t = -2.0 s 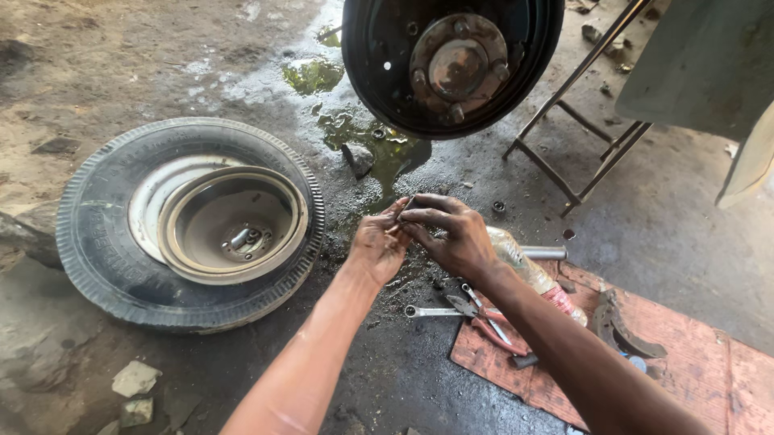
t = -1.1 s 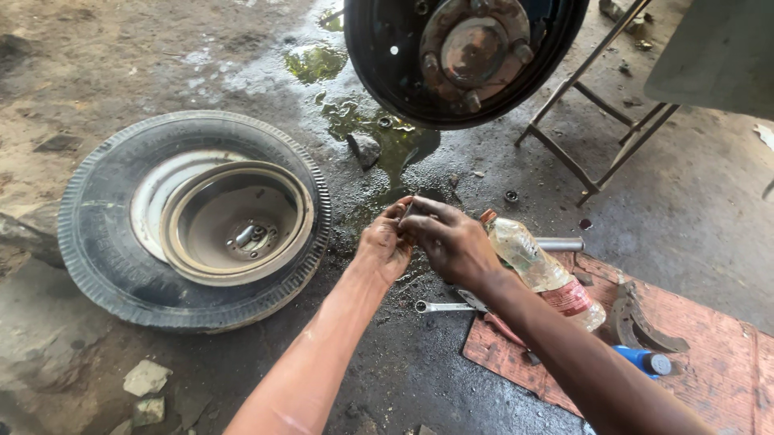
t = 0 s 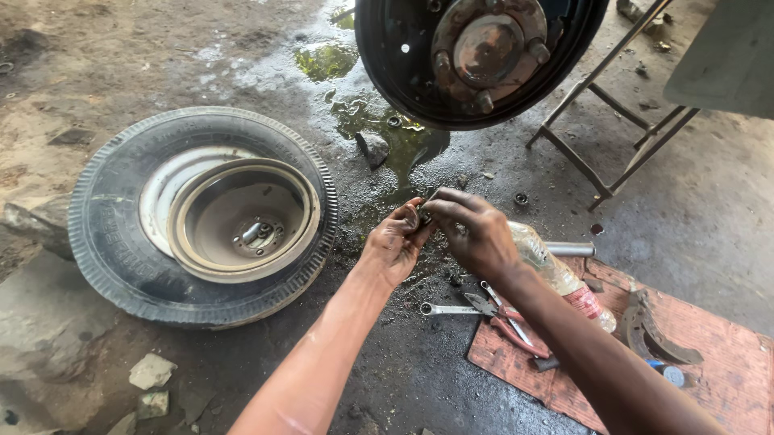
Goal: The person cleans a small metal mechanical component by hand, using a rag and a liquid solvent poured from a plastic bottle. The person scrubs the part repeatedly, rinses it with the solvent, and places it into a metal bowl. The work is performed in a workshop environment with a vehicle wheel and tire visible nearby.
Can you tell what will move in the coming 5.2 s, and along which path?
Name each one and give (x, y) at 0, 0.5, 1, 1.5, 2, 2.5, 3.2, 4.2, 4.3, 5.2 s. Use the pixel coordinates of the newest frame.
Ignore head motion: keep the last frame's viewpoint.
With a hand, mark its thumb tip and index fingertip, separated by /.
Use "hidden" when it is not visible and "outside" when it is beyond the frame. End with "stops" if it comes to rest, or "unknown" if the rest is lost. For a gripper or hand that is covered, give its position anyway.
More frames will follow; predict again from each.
small dark scrap of abrasive cloth: (427, 204) (412, 210) (426, 208) (413, 204) (436, 199) (457, 195) (437, 208) hidden hidden hidden
left hand: (411, 216)/(418, 206) (410, 205)/(418, 198) (411, 214)/(417, 204) (411, 207)/(415, 194) (406, 213)/(414, 199) (407, 214)/(416, 197) (406, 214)/(412, 201) (402, 209)/(402, 202) (404, 209)/(405, 199) (409, 215)/(412, 204)
right hand: (431, 219)/(422, 210) (420, 234)/(411, 228) (428, 216)/(417, 209) (419, 228)/(412, 221) (421, 216)/(413, 212) (465, 193)/(458, 184) (446, 221)/(442, 194) (421, 219)/(417, 190) (423, 214)/(418, 185) (432, 220)/(424, 192)

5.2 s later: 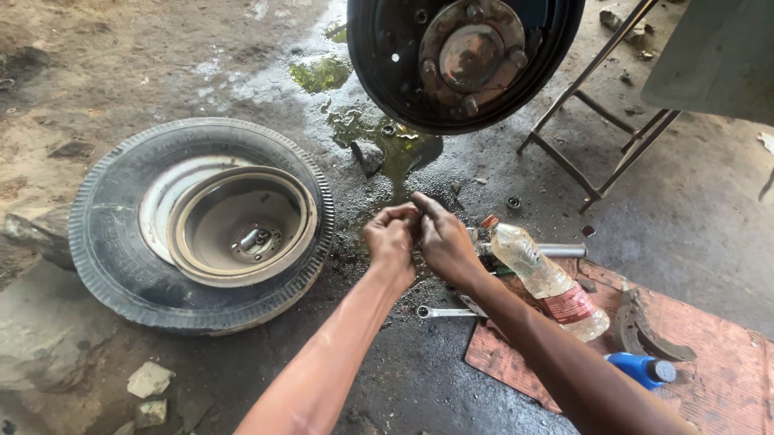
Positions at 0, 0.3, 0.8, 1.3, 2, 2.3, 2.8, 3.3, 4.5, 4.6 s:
small dark cylindrical metal part: (416, 221) (415, 203) (413, 193) (415, 197) (413, 204) (415, 206) (424, 198) (418, 201) stops
small dark scrap of abrasive cloth: hidden hidden hidden hidden hidden (421, 198) (440, 196) hidden hidden hidden
left hand: (404, 217)/(406, 206) (407, 200)/(412, 188) (409, 192)/(412, 178) (410, 192)/(413, 184) (407, 188)/(411, 185) (409, 189)/(416, 189) (409, 197)/(420, 187) (410, 196)/(414, 187) (406, 193)/(411, 185) (407, 190)/(408, 181)
right hand: (426, 221)/(417, 194) (425, 206)/(424, 176) (424, 196)/(423, 155) (434, 210)/(432, 175) (446, 208)/(416, 179) (453, 215)/(420, 195) (462, 207)/(441, 180) (427, 208)/(436, 174) (431, 199)/(431, 167) (432, 209)/(432, 186)

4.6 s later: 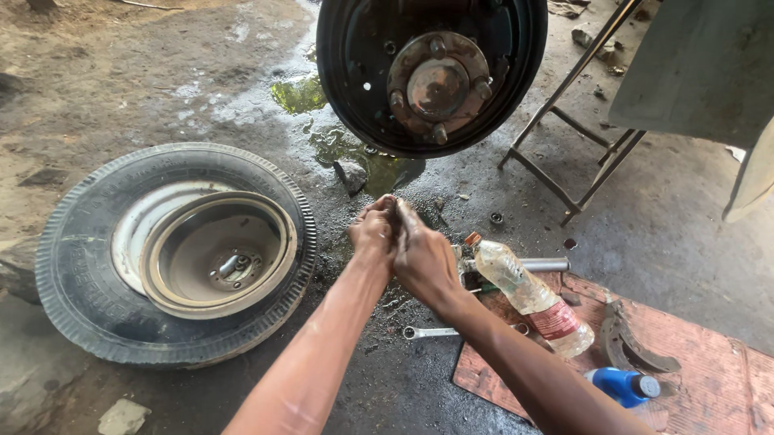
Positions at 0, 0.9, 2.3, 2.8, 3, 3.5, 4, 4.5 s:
small dark cylindrical metal part: (394, 215) (396, 214) (400, 215) (396, 219) (396, 212) (413, 207) (414, 213) (409, 213)
small dark scrap of abrasive cloth: hidden hidden hidden hidden (398, 202) (455, 203) hidden hidden
left hand: (387, 208)/(388, 199) (388, 204)/(392, 199) (392, 206)/(396, 203) (389, 197)/(396, 201) (384, 194)/(393, 196) (399, 205)/(408, 193) (403, 208)/(411, 198) (404, 205)/(408, 201)
right hand: (412, 228)/(411, 203) (411, 227)/(408, 203) (431, 216)/(408, 198) (423, 220)/(397, 202) (424, 221)/(402, 205) (457, 203)/(448, 186) (441, 216)/(425, 197) (434, 214)/(410, 197)

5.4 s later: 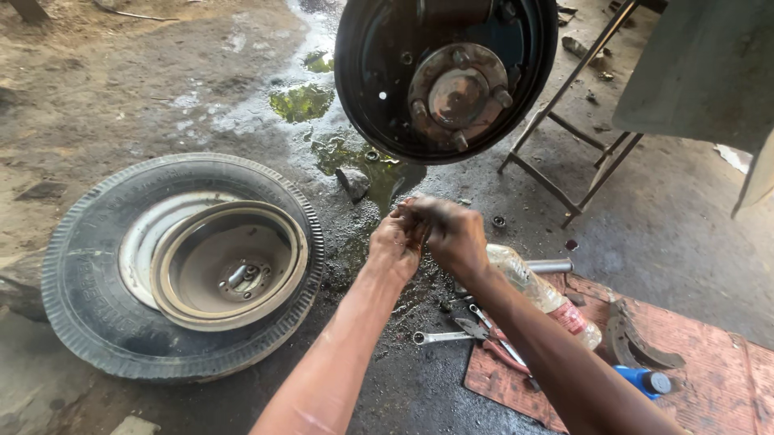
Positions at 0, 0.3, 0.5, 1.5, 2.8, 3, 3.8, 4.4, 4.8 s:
left hand: (401, 208)/(410, 204) (404, 211)/(409, 204) (401, 208)/(409, 203) (399, 216)/(406, 207) (401, 214)/(403, 203) (401, 213)/(403, 207) (398, 218)/(403, 205) (399, 216)/(409, 207) (401, 232)/(407, 213)
right hand: (437, 215)/(413, 201) (433, 217)/(410, 206) (430, 219)/(408, 212) (436, 216)/(419, 204) (422, 210)/(425, 215) (424, 205)/(427, 216) (429, 210)/(429, 215) (424, 208)/(423, 215) (428, 216)/(427, 218)

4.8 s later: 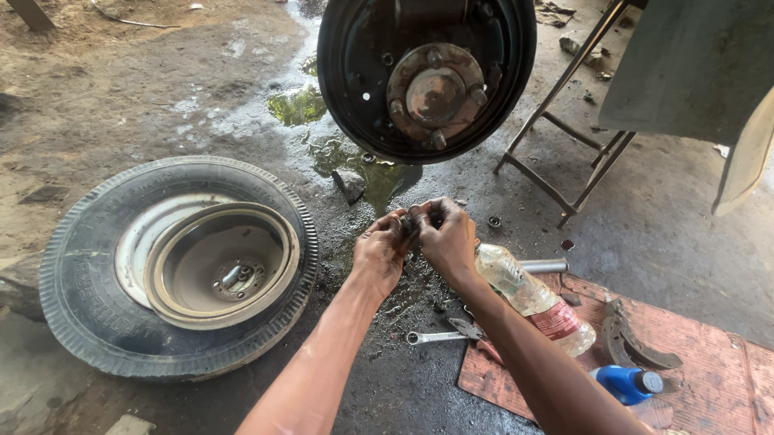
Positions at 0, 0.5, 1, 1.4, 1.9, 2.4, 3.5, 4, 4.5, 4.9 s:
small dark cylindrical metal part: (408, 224) (396, 227) (406, 221) (411, 230) (402, 237) (403, 235) (397, 210) (398, 213) (398, 208) (395, 207)
small dark scrap of abrasive cloth: (415, 216) (432, 220) (416, 220) (419, 229) (410, 233) (410, 234) hidden hidden (407, 207) (410, 206)
left hand: (394, 232)/(399, 213) (391, 221)/(398, 206) (397, 229)/(401, 211) (399, 225)/(406, 221) (409, 227)/(415, 240) (408, 223)/(412, 242) (403, 198)/(404, 215) (402, 201)/(403, 215) (398, 206)/(408, 211) (382, 200)/(402, 192)
right hand: (419, 215)/(419, 218) (435, 216)/(434, 209) (423, 225)/(421, 218) (422, 232)/(416, 227) (417, 241)/(407, 239) (421, 237)/(412, 237) (404, 221)/(396, 213) (409, 220)/(398, 212) (417, 214)/(407, 207) (418, 211)/(416, 204)

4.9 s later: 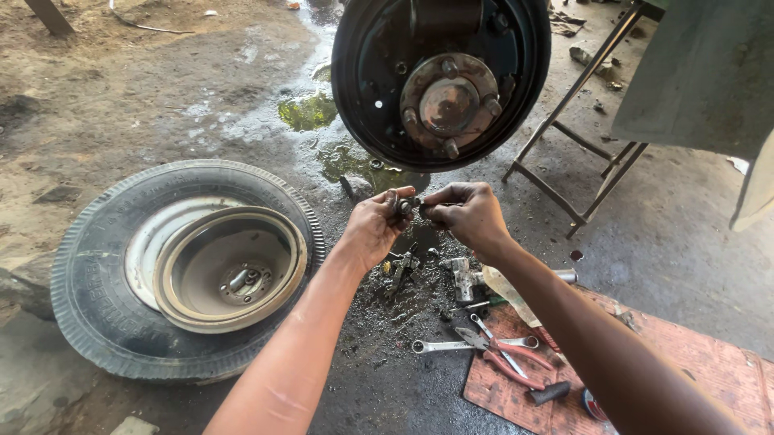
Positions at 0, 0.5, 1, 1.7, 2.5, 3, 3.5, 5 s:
left hand: (391, 198)/(410, 191) (400, 197)/(413, 190) (407, 204)/(416, 202) (396, 207)/(400, 188) (400, 204)/(407, 189) (397, 201)/(407, 187) (398, 210)/(408, 191) (411, 211)/(417, 212)
right hand: (427, 210)/(424, 203) (430, 207)/(424, 196) (430, 212)/(413, 215) (421, 208)/(415, 199) (425, 204)/(418, 202) (425, 206)/(421, 199) (426, 209)/(422, 205) (420, 226)/(419, 225)

